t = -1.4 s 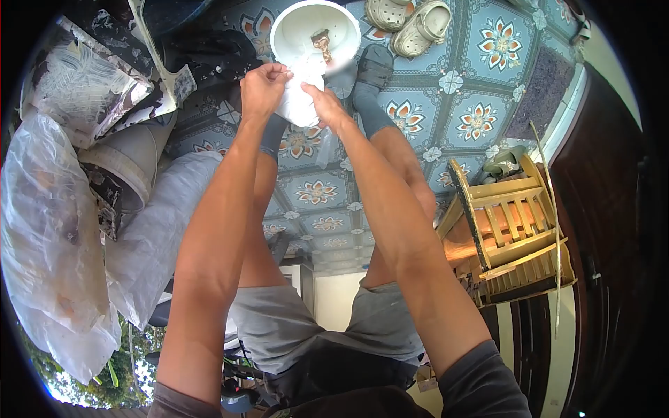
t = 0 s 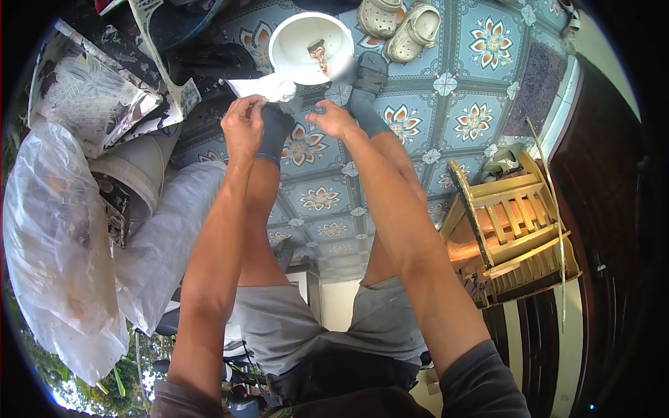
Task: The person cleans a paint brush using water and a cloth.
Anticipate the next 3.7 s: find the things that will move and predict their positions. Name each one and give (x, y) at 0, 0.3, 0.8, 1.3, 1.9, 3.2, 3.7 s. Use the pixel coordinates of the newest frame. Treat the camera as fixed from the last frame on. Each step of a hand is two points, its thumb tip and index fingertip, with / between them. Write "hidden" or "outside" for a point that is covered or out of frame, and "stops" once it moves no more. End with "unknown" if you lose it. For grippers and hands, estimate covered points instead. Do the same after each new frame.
white plastic bag: (268, 89) (230, 68) (247, 34) (245, 33) (235, 34) stops
paint brush: (319, 55) (319, 55) (313, 50) (307, 48) (308, 49) (309, 56) (309, 56)
black plastic bag: (214, 65) (214, 65) (214, 65) (214, 65) (214, 65) (229, 86) (231, 89)
left hand: (260, 102)/(259, 99) (225, 80)/(223, 76) (238, 50)/(237, 49) (246, 53)/(244, 52) (228, 76)/(202, 68) (264, 168)/(257, 144) (272, 61)/(259, 63)
right hand: (310, 118)/(321, 105) (318, 97)/(326, 89) (319, 64)/(322, 59) (307, 63)/(311, 55) (308, 73)/(311, 67) (224, 56)/(222, 43) (349, 43)/(362, 40)

